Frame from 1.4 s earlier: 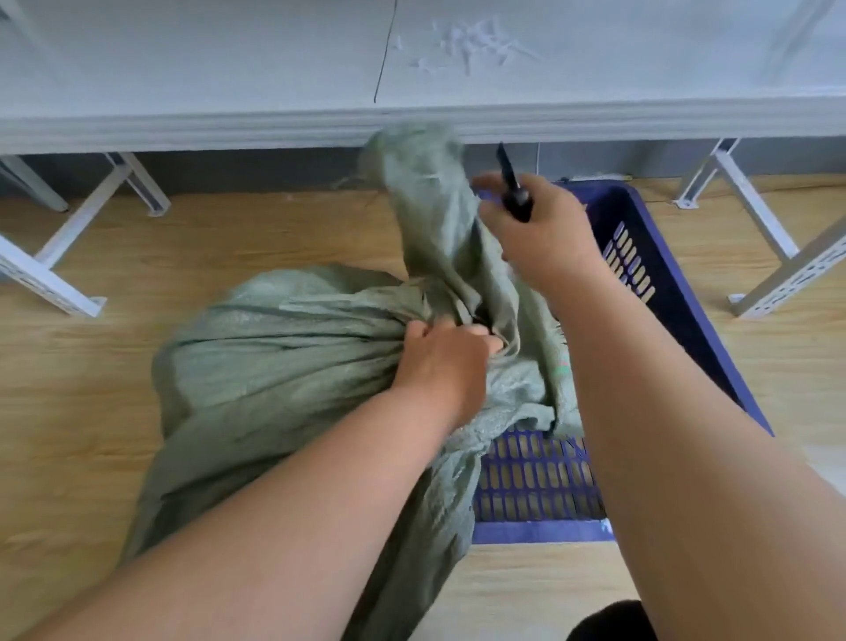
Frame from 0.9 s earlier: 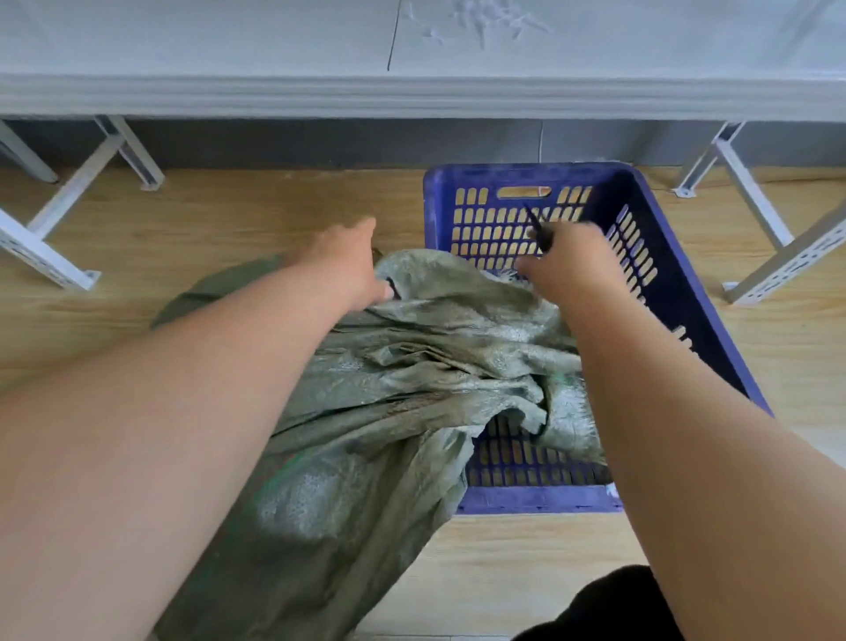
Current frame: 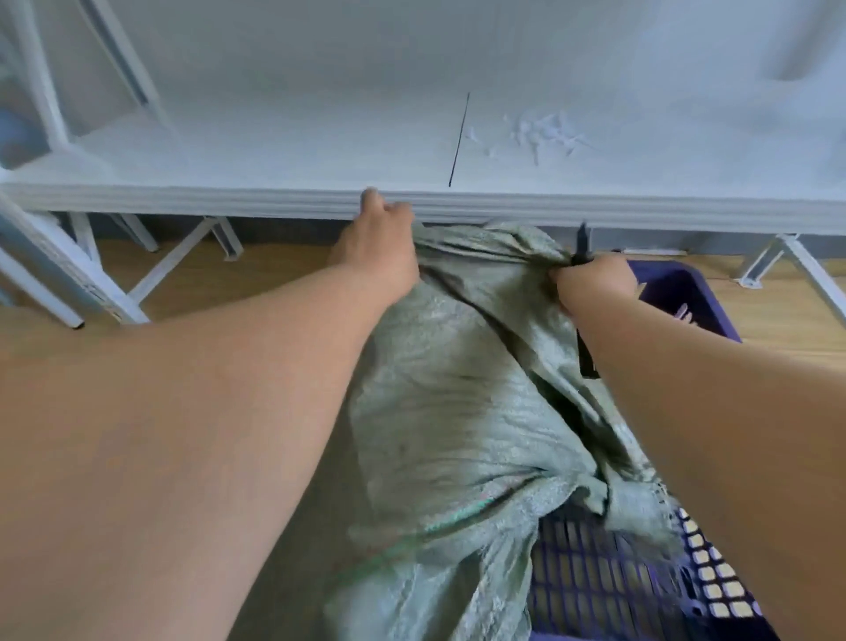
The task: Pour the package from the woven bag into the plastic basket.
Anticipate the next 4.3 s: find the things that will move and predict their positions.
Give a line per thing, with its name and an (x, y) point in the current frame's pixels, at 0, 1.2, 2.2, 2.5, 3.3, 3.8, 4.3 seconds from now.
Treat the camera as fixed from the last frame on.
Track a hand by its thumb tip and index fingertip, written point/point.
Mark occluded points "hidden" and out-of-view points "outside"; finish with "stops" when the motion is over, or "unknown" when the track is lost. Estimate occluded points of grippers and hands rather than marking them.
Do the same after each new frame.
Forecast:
green woven sack: (443, 423) (395, 410) (392, 395) (383, 406) (378, 397) (371, 413) (351, 481)
black utility knife: (586, 297) (517, 289) (539, 287) (547, 313) (548, 343) (548, 362) (375, 315)
left hand: (404, 248)/(400, 219) (540, 435)/(511, 408) (487, 476)/(497, 456) (513, 547)/(514, 509) (510, 496)/(507, 482) (516, 472)/(511, 449) (250, 395)/(221, 365)
right hand: (563, 272)/(573, 272) (509, 301)/(510, 280) (519, 287)/(521, 265) (543, 331)/(544, 335) (642, 497)/(649, 509) (538, 373)/(530, 325) (369, 324)/(364, 307)

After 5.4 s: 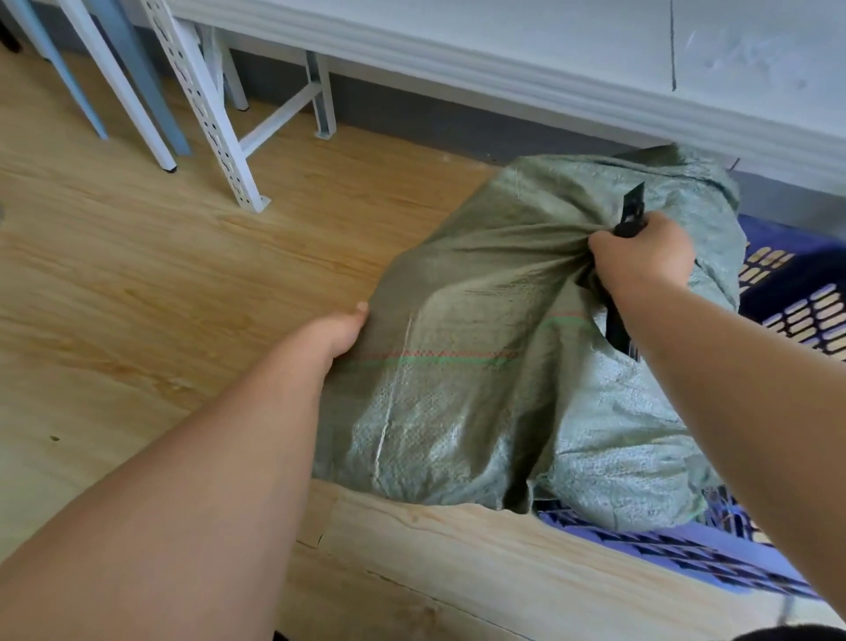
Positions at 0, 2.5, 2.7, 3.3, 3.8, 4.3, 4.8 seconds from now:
green woven sack: (522, 344) (605, 351) (690, 354) hidden hidden hidden hidden
black utility knife: (625, 271) outside outside hidden hidden hidden hidden
left hand: (366, 300)/(351, 328) (506, 265)/(504, 258) (649, 225)/(619, 227) unknown
right hand: (605, 238)/(613, 235) outside outside unknown

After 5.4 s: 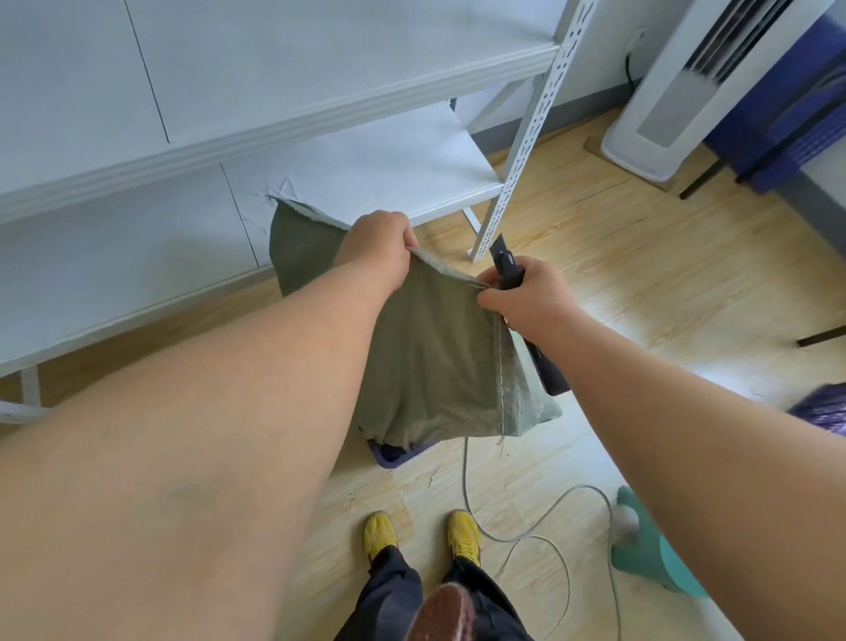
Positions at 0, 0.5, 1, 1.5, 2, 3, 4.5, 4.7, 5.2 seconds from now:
green woven sack: (423, 337) (446, 328) (412, 367) (408, 359) (398, 331) (438, 272) (406, 226) (400, 233) (431, 260)
black utility knife: (529, 321) (553, 276) (477, 343) (489, 336) (487, 288) (525, 228) (473, 171) (476, 171) (486, 169)
left hand: (390, 241)/(411, 243) (384, 194)/(404, 187) (387, 267)/(406, 263) (384, 263)/(403, 234) (421, 228)/(424, 197) (421, 108)/(404, 111) (326, 66)/(364, 48) (318, 65)/(358, 37) (459, 164)/(421, 122)
right hand: (487, 298)/(480, 285) (526, 265)/(522, 250) (429, 326)/(432, 313) (440, 325)/(435, 305) (438, 260)/(442, 229) (473, 190)/(496, 168) (434, 115)/(454, 107) (438, 118)/(456, 110) (423, 142)/(432, 131)

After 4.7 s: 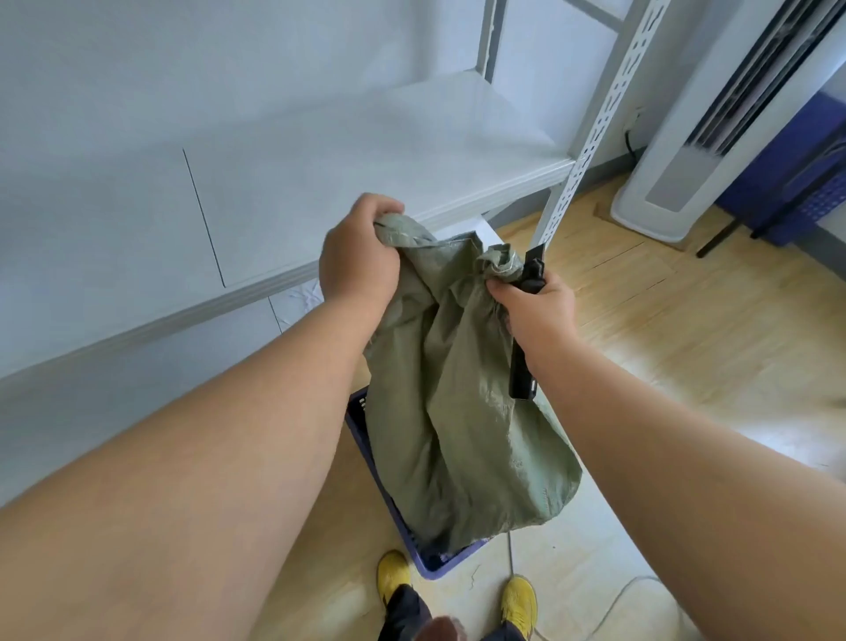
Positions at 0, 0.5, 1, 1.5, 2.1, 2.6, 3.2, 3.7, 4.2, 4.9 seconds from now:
green woven sack: (456, 390) (487, 415) (489, 397) (477, 387) (482, 391) (503, 388) (473, 365) (453, 363) (439, 351) (458, 370)
black utility knife: (526, 326) (538, 328) (556, 392) (550, 338) (546, 343) (558, 349) (549, 412) (515, 391) (506, 353) (504, 348)
left hand: (375, 246)/(410, 218) (509, 319)/(467, 277) (497, 286)/(474, 281) (458, 272)/(436, 265) (495, 286)/(455, 267) (488, 322)/(464, 305) (476, 315)/(448, 289) (421, 259)/(406, 227) (415, 277)/(394, 266) (459, 385)/(420, 340)
right hand: (486, 279)/(503, 273) (475, 307)/(481, 291) (509, 360)/(522, 358) (515, 316)/(520, 316) (507, 312)/(514, 314) (502, 320)/(510, 310) (496, 394)/(503, 385) (465, 375)/(470, 360) (472, 312)/(494, 289) (454, 313)/(460, 319)

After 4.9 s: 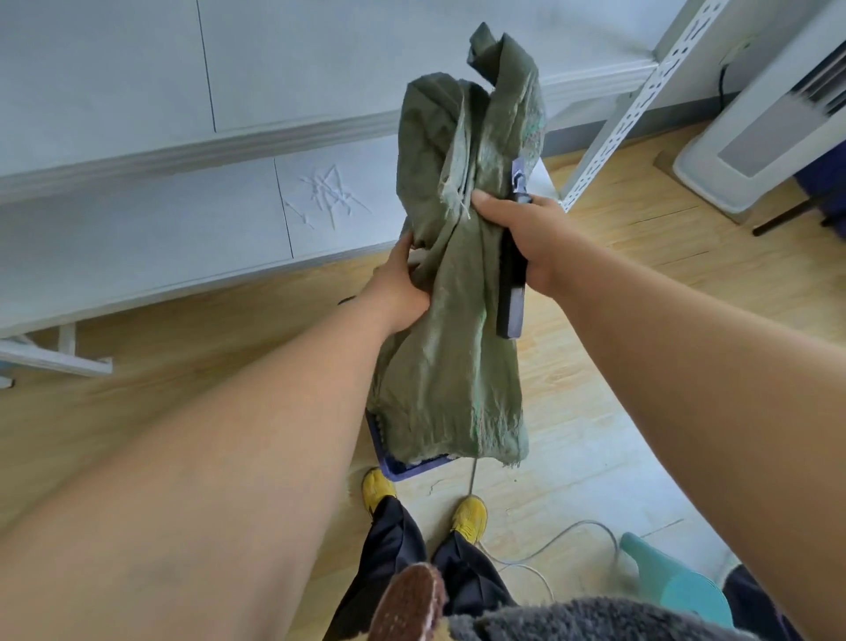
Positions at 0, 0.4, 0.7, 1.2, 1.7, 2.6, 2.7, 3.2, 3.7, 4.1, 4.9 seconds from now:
green woven sack: (456, 271) (456, 267) (456, 270) (431, 266) (430, 266) (443, 238) (436, 242) (419, 249) (411, 237) (421, 253) (429, 267)
black utility knife: (513, 254) (517, 244) (518, 241) (476, 285) (504, 288) (506, 240) (503, 246) (512, 285) (522, 298) (529, 291) (499, 280)
small teal parcel: hidden hidden hidden hidden hidden (546, 469) (547, 464) (559, 462) (559, 447) (561, 436) (547, 439)
dark teal parcel with white label: hidden hidden hidden hidden (391, 435) (427, 446) stops
left hand: (453, 287)/(422, 233) (414, 249)/(428, 240) (416, 241)/(429, 238) (422, 233)/(433, 240) (426, 321)/(417, 279) (439, 256)/(417, 224) (479, 308)/(425, 243) (385, 245)/(358, 215) (380, 234)/(362, 206) (393, 226)/(376, 214) (453, 311)/(401, 273)
right hand: (465, 199)/(471, 213) (484, 182)/(485, 191) (481, 174)/(485, 190) (411, 264)/(447, 235) (449, 247)/(463, 248) (464, 183)/(474, 184) (450, 195)/(459, 193) (445, 234)/(452, 222) (465, 253)/(468, 239) (480, 236)/(489, 219) (427, 234)/(448, 236)

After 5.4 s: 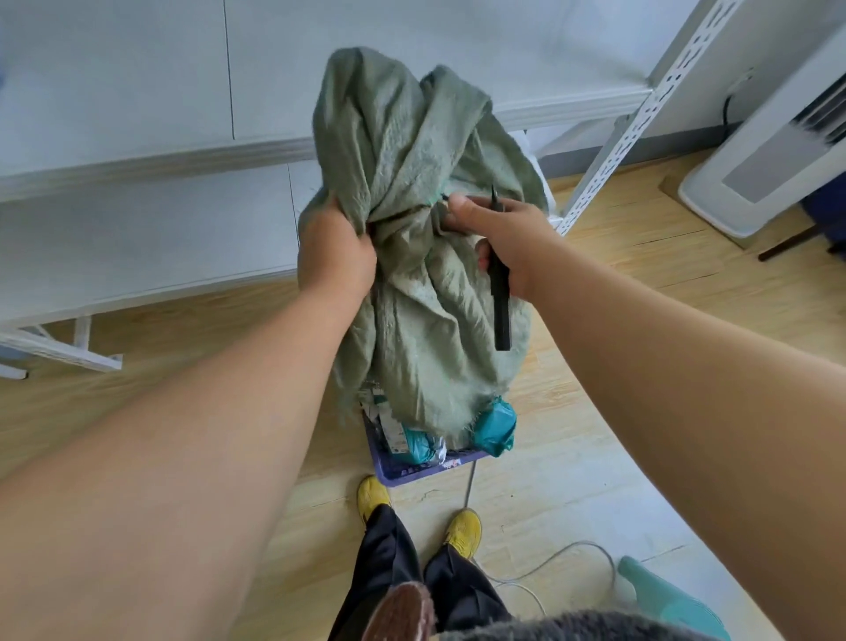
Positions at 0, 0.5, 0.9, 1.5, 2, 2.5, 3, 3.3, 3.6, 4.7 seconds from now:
green woven sack: (423, 244) (421, 233) (422, 232) (433, 219) (444, 203) (431, 163) (414, 153) (393, 149) (399, 110) (400, 22)
black utility knife: (498, 274) (501, 289) (492, 283) (488, 259) (507, 254) (512, 263) (512, 258) (509, 256) (490, 225) (533, 179)
small teal parcel: (494, 426) (480, 437) stops
small cardboard box: hidden hidden hidden hidden hidden (565, 384) (583, 369) (611, 424) stops
small teal parcel: hidden hidden hidden hidden hidden hidden (551, 296) (523, 331) stops
crumpled silver-white mailer: hidden hidden hidden hidden hidden hidden hidden hidden (381, 326) (347, 363)
left hand: (350, 219)/(350, 189) (346, 204)/(346, 170) (347, 180)/(347, 149) (483, 308)/(415, 266) (366, 175)/(363, 150) (341, 108)/(345, 106) (289, 59)/(292, 35) (255, 21)/outside outside (377, 28)/outside
right hand: (446, 194)/(454, 207) (445, 219)/(454, 226) (431, 222)/(445, 216) (423, 218)/(439, 221) (456, 184)/(462, 192) (464, 194)/(468, 202) (465, 181)/(467, 189) (461, 180)/(463, 188) (429, 136)/(448, 120) (467, 54)/(479, 50)

